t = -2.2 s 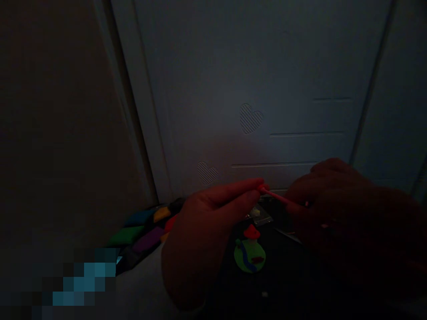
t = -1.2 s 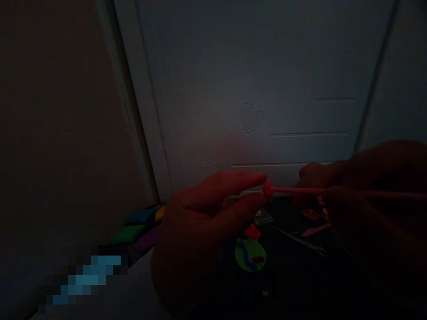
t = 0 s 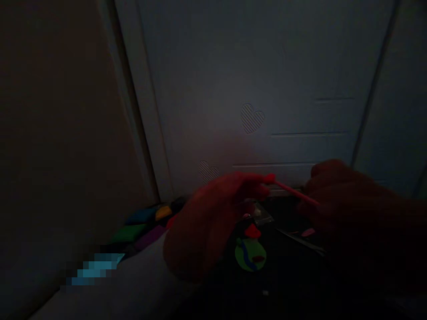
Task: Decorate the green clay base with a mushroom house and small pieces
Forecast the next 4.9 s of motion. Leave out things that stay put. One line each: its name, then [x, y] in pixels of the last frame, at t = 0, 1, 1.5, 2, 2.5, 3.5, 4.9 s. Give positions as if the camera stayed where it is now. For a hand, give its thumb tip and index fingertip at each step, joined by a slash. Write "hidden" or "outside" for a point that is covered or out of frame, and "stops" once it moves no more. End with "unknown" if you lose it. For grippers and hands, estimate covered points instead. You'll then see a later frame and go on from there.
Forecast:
small red clay mushroom cap: [269, 179] [265, 181] [279, 194] [283, 201] stops
left hand: [248, 179]/[267, 185] [264, 198]/[268, 192] [270, 209]/[280, 201] [264, 213]/[276, 207] stops

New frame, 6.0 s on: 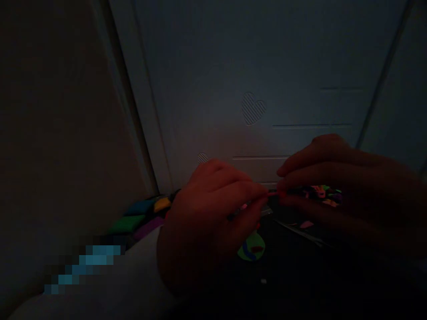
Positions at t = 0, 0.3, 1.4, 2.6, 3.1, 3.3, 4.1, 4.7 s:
small red clay mushroom cap: [282, 190] [281, 190] [282, 195] [307, 194] [318, 210] [310, 225] [335, 240] hidden
thin pink sculpting stick: [251, 202] [250, 202] [252, 204] [255, 206] [282, 240] [266, 222] [301, 249] hidden
left hand: [264, 205]/[269, 196] [263, 204]/[269, 198] [263, 207]/[271, 199] [264, 208]/[272, 203] [276, 240]/[287, 242] [262, 227]/[266, 227] [299, 248]/[302, 244] [274, 282]/[274, 263]
right hand: [290, 210]/[282, 190] [298, 198]/[287, 184] [285, 213]/[273, 192] [304, 212]/[293, 196] [321, 230]/[295, 214] [313, 243]/[295, 232] [335, 246]/[319, 236] [277, 273]/[262, 261]

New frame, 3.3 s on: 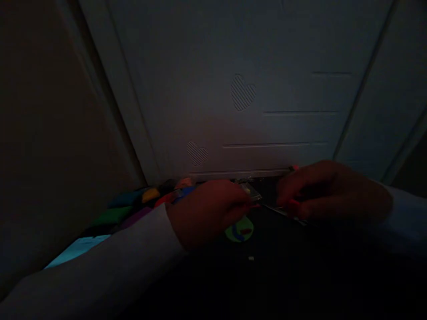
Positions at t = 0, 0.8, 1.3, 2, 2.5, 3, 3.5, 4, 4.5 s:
small red clay mushroom cap: [294, 205] [316, 220] hidden hidden [250, 255] [253, 256] stops
thin pink sculpting stick: [254, 206] [286, 230] hidden hidden [262, 218] stops
left hand: [249, 212]/[254, 211] [284, 228]/[287, 225] [260, 259]/[260, 243] [252, 252]/[252, 242] [256, 263]/[255, 253] [257, 265]/[258, 257] [257, 267]/[258, 257] [257, 265]/[258, 255] [256, 261]/[257, 262]
right hand: [295, 222]/[279, 213] [316, 225]/[303, 218] [262, 252]/[249, 242] [256, 253]/[241, 240] [266, 257]/[255, 253] [264, 257]/[256, 256] stops

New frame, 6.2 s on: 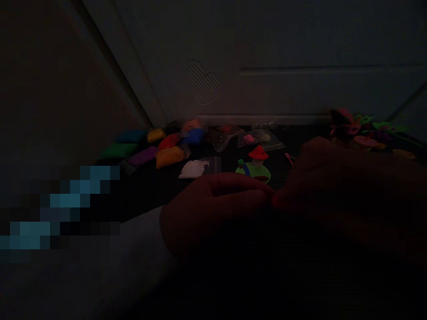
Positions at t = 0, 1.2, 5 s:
small red clay mushroom cap: [274, 200] [275, 203] [254, 184]
left hand: [272, 195]/[273, 195] [276, 202]/[282, 201] [258, 187]/[259, 183]
right hand: [291, 211]/[276, 202] [284, 218]/[277, 200] unknown

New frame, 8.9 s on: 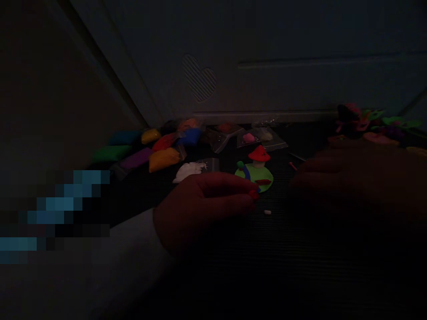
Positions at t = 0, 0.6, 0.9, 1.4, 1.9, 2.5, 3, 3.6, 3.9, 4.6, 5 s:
small red clay mushroom cap: [254, 194] [253, 196] [255, 199] [260, 205] [262, 208] [262, 206] [264, 208] [264, 206] [265, 206] [266, 208] [265, 210]
left hand: [257, 200]/[256, 189] [258, 203]/[257, 191] [259, 207]/[257, 196] [262, 211]/[263, 201] [263, 214]/[267, 204] [262, 213]/[267, 197] [264, 214]/[269, 204] [263, 208]/[266, 206] [267, 217]/[266, 201] [266, 215]/[268, 208] [266, 216]/[269, 207]

